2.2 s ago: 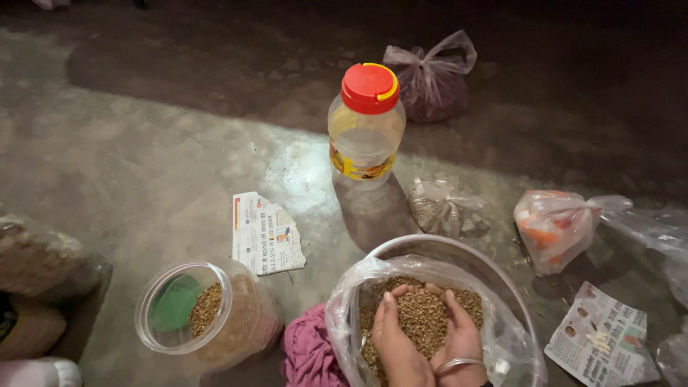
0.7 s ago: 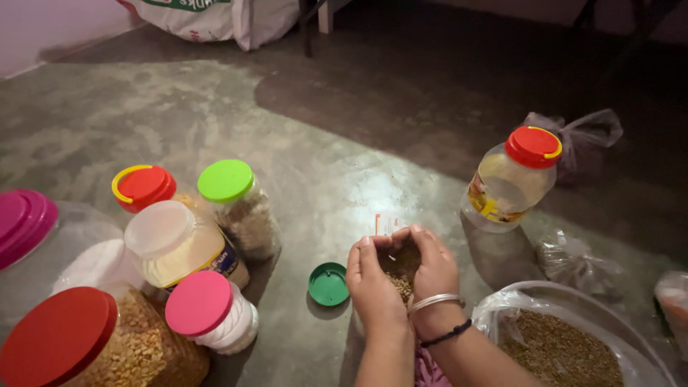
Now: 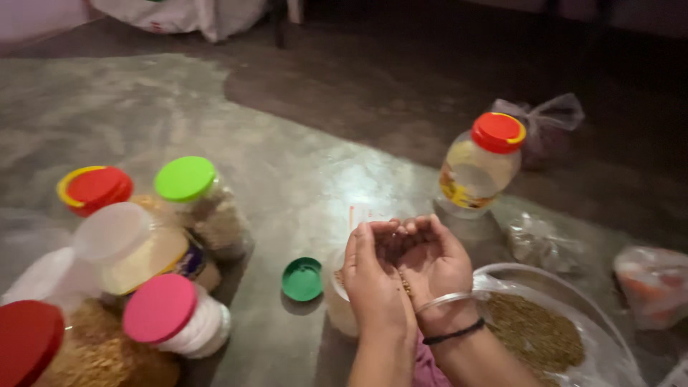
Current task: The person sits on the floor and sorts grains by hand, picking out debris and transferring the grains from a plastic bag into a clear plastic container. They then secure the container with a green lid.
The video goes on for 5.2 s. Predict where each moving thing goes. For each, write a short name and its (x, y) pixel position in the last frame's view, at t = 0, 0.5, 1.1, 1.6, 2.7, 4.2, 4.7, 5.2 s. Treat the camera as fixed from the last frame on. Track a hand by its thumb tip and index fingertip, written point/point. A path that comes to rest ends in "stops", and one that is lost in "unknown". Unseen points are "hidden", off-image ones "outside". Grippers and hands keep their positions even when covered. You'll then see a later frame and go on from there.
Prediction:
left hand: (360, 231)/(384, 230) (496, 303)/(510, 303) (503, 290)/(506, 288) (471, 238)/(463, 241) (364, 219)/(368, 216) (338, 242)/(336, 242) (334, 228)/(337, 241) (327, 221)/(332, 241)
right hand: (436, 220)/(423, 229) (538, 311)/(522, 310) (511, 338)/(507, 331) (477, 265)/(468, 253) (411, 216)/(410, 213) (430, 245)/(429, 242) (429, 234)/(425, 237) (407, 256)/(408, 249)

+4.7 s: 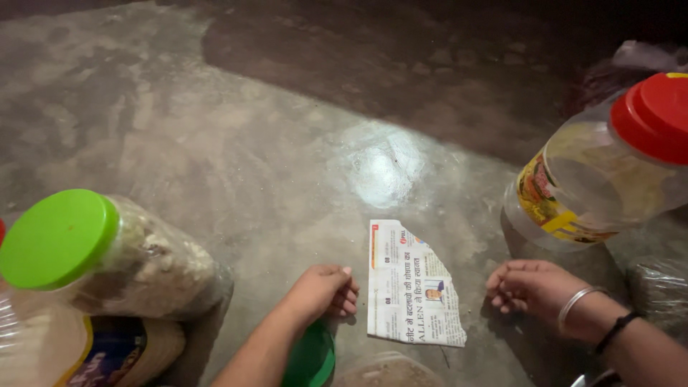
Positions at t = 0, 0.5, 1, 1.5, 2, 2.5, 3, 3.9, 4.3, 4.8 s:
left hand: (349, 269)/(354, 289) (339, 258)/(347, 288) (359, 307)/(354, 299) (339, 264)/(342, 265) outside outside outside outside outside outside
right hand: (500, 283)/(492, 285) (464, 318)/(464, 305) (463, 314)/(467, 313) (501, 276)/(483, 278) outside outside outside outside (571, 348)/(562, 333) (568, 385)/(556, 365)

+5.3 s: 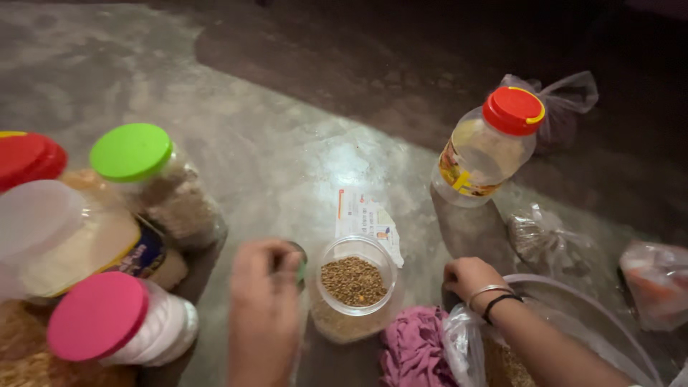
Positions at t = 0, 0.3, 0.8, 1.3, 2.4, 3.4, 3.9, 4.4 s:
clear plastic bag of grains: (505, 353) (505, 353) (505, 353) (505, 353) (584, 380) (522, 327) (587, 327) outside
left hand: (291, 264)/(288, 259) (356, 282)/(354, 273) (349, 287)/(327, 235) (493, 353)/(476, 291) (512, 332)/(472, 282) (442, 330)/(435, 297) (498, 263)/(492, 257) (593, 250)/(571, 218)
right hand: (449, 287)/(449, 281) (447, 289)/(444, 286) (365, 289)/(375, 273) (584, 369)/(602, 330) (639, 383)/(682, 341) (576, 338)/(581, 326) outside outside

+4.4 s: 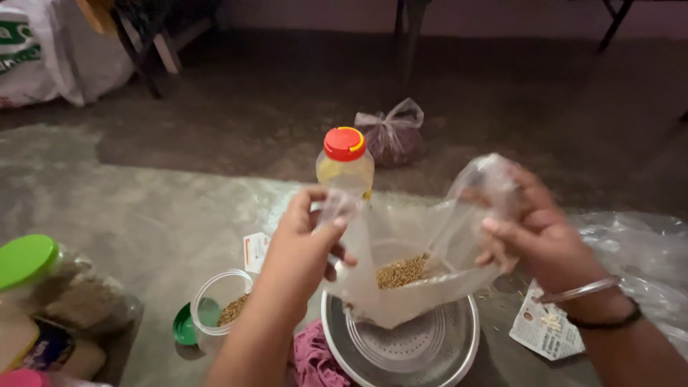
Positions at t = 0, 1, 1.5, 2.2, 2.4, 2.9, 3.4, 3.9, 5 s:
clear plastic bag of grains: (409, 263) (414, 287) (400, 306) (390, 312) (387, 315) (387, 314) (401, 324) (398, 311) (384, 315)
left hand: (341, 226)/(335, 209) (459, 203)/(478, 167) (320, 274)/(327, 265) (304, 280)/(310, 271) (311, 280)/(313, 276) (311, 283)/(311, 279) (316, 331)/(334, 331) (304, 331)/(321, 327) (302, 322)/(318, 313)
right hand: (489, 222)/(490, 160) (434, 307)/(425, 283) (454, 281)/(451, 277) (457, 286)/(453, 284) (455, 296)/(451, 295) (456, 297)/(450, 293) (410, 277)/(393, 258) (424, 253)/(422, 248) (418, 261)/(413, 254)

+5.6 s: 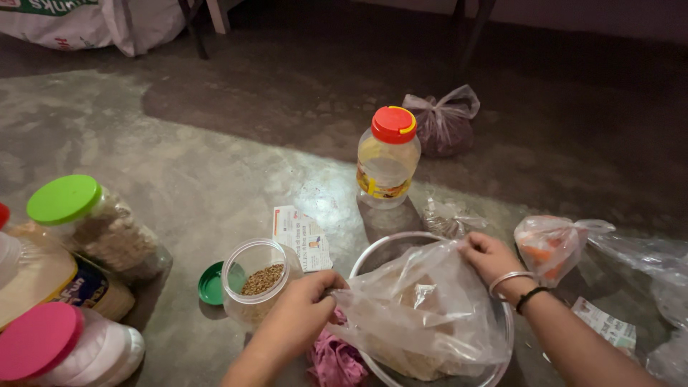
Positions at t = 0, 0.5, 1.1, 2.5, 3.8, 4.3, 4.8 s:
clear plastic bag of grains: (425, 312) (415, 313) (423, 313) (411, 269) (280, 225) (276, 222) (277, 218)
left hand: (332, 301)/(344, 296) (326, 298)/(338, 293) (329, 298)/(339, 291) (243, 216)/(264, 168) (91, 226)/(91, 196) (98, 224)/(102, 200) (117, 218)/(117, 193)
right hand: (459, 257)/(461, 255) (452, 290)/(460, 283) (472, 276)/(473, 268) (507, 200)/(502, 207) (371, 131)/(356, 129) (370, 122)/(352, 117) (379, 113)/(358, 109)

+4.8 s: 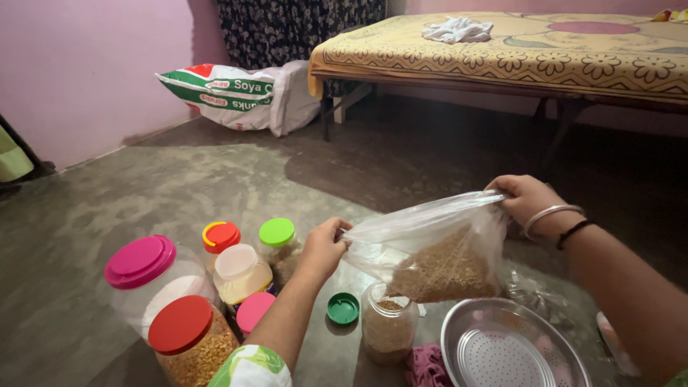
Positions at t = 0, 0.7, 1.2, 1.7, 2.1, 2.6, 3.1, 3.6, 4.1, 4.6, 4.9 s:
clear plastic bag of grains: (435, 253) (432, 256) (430, 259) (430, 253) (430, 254) (436, 259) (455, 265) (490, 287) (534, 359) (545, 349) (537, 349)
left hand: (349, 242)/(349, 228) (346, 253)/(346, 241) (346, 260)/(345, 248) (346, 255)/(344, 242) (344, 256)/(344, 243) (352, 254)/(352, 240) (387, 229)/(386, 214) (489, 206)/(498, 195) (562, 289)/(557, 286) (589, 285)/(594, 282) (585, 286)/(597, 278)
right hand: (501, 202)/(486, 198) (487, 201)/(478, 201) (480, 202)/(473, 204) (486, 197)/(477, 197) (484, 198)/(476, 196) (497, 212)/(485, 207) (519, 237)/(513, 238) (543, 294)/(535, 294) (550, 371)/(553, 342) (545, 352)/(540, 332) (542, 356)/(539, 347)

